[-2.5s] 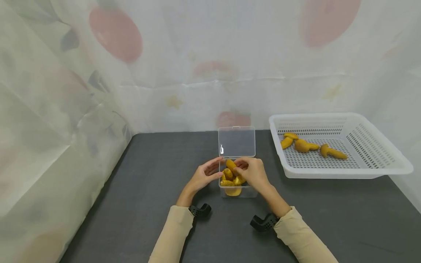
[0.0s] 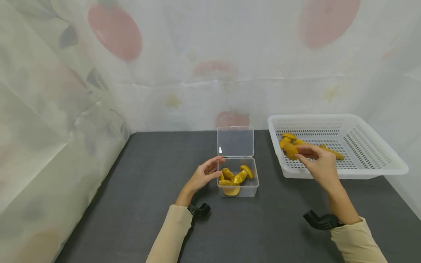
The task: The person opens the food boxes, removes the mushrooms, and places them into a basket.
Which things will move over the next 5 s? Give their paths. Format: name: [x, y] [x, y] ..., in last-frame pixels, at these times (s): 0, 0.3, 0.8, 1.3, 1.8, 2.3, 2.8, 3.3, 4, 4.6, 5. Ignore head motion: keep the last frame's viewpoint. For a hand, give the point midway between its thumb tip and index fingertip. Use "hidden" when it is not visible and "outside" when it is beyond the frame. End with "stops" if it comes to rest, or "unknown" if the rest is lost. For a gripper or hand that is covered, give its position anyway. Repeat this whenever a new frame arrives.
yellow mushroom: [293, 151] [297, 163] stops
yellow mushroom: [228, 174] [228, 174] [228, 174] [228, 174] [228, 174] [228, 174] [228, 174] [225, 174] [227, 171] [229, 167] [232, 165]
right hand: [293, 152] [296, 153] [283, 161] [270, 167] [257, 171] [239, 173] [227, 171] [221, 173] [223, 170] [226, 165] [231, 164]

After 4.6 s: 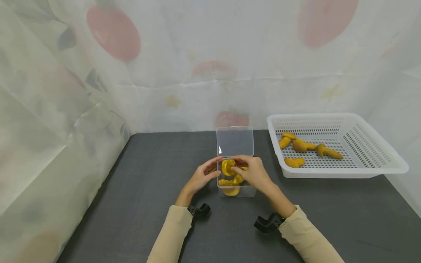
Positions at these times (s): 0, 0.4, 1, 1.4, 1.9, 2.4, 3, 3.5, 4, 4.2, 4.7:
yellow mushroom: [228, 167] [232, 165] [247, 158] [266, 149] [283, 143] [295, 142] [291, 146] stops
right hand: [226, 165] [231, 164] [248, 156] [268, 146] [288, 140] [300, 138] [293, 141] [279, 148] [259, 159] [251, 163] [234, 172]

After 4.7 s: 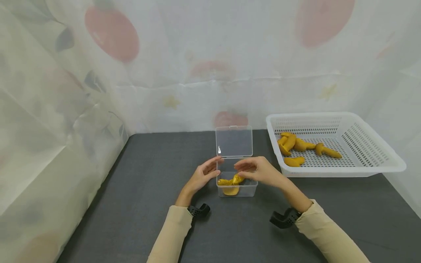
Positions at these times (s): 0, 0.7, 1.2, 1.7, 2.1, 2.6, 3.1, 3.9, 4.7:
yellow mushroom: [239, 178] [239, 177] [240, 176] [241, 176] [240, 175] [241, 170] [244, 166] [258, 155] [282, 146]
right hand: [233, 172] [229, 179] [230, 180] [229, 177] [230, 172] [233, 166] [239, 161] [256, 151] [282, 141]

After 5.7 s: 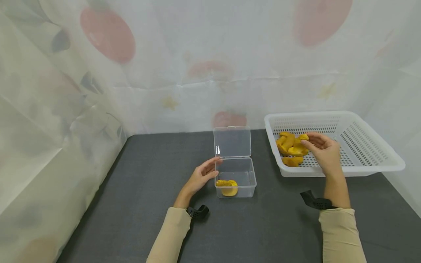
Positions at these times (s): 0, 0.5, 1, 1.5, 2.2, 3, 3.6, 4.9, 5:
yellow mushroom: [299, 146] [319, 164] stops
right hand: [300, 139] [303, 139] [287, 144] [264, 155] [233, 170] [220, 179] stops

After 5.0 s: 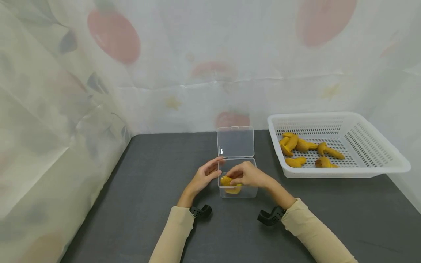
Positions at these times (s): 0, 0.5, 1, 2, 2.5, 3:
yellow mushroom: [231, 184] [234, 177] [242, 166] [280, 148] [296, 148] [310, 151]
right hand: [223, 182] [228, 174] [239, 162] [281, 146] [297, 144] [310, 147]

